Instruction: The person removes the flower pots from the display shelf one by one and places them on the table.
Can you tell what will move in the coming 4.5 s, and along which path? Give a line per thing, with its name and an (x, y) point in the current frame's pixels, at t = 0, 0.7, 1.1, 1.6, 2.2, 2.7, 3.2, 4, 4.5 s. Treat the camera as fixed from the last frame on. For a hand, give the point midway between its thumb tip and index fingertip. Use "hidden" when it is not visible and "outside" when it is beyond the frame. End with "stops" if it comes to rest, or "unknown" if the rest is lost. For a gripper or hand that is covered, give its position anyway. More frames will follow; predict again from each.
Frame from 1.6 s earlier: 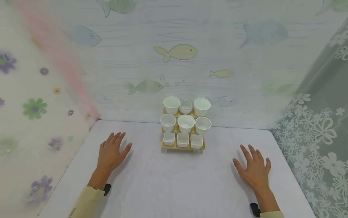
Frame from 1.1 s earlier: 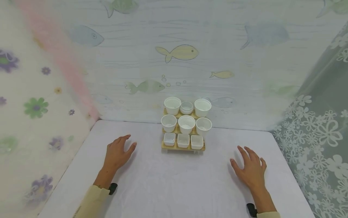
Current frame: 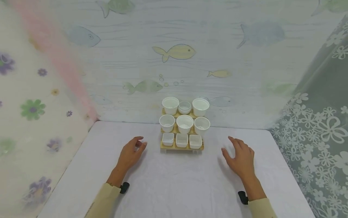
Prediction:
left hand: (143, 140) (153, 141) (159, 142) stops
right hand: (224, 143) (223, 132) (218, 124) (216, 117) (210, 113) (206, 110) (202, 110) stops

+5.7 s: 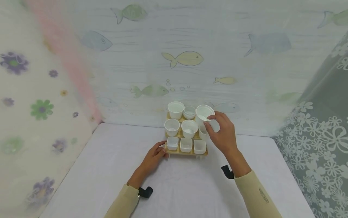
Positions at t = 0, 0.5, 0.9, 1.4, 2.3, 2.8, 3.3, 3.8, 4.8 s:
large round white flower pot: (205, 114) (198, 124) (192, 133) (185, 143) (176, 151) (171, 158) (169, 163) (169, 166) (169, 167)
right hand: (205, 121) (198, 132) (193, 142) (185, 152) (178, 159) (174, 166) (172, 171) (172, 174) (172, 174)

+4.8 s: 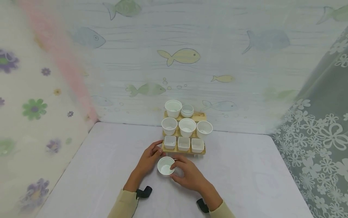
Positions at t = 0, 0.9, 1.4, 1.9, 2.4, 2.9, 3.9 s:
large round white flower pot: (166, 166) (168, 177) stops
left hand: (162, 145) (161, 148) (162, 152) stops
right hand: (170, 173) (175, 166) (184, 159) (190, 140) (192, 129) (192, 121) (187, 120)

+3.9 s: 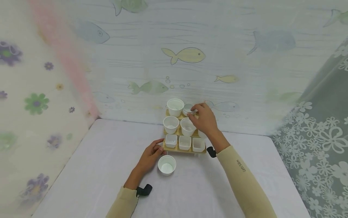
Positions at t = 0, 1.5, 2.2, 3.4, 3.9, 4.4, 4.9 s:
small round white flower pot: (189, 110) (191, 108) (193, 112) (201, 139) (202, 148) (203, 157) (202, 164)
left hand: (162, 143) (162, 144) (162, 144) (167, 163) stops
right hand: (188, 113) (190, 113) (191, 117) (199, 147) (200, 156) (201, 167) (201, 173)

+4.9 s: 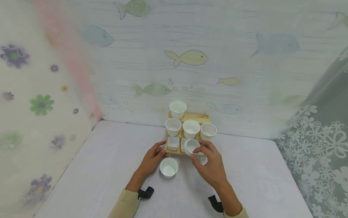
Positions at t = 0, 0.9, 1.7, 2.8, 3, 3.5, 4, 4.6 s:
small round white flower pot: (192, 147) (189, 155) (189, 160) (186, 168) stops
right hand: (190, 155) (190, 163) (190, 168) (189, 174) (189, 175) (188, 174) (187, 173) (187, 171)

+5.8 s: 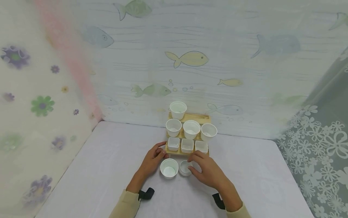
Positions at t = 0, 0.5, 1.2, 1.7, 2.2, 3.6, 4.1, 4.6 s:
right hand: (187, 165) (186, 164) (188, 167) (188, 162) (191, 155) (194, 138) (194, 128) (188, 118)

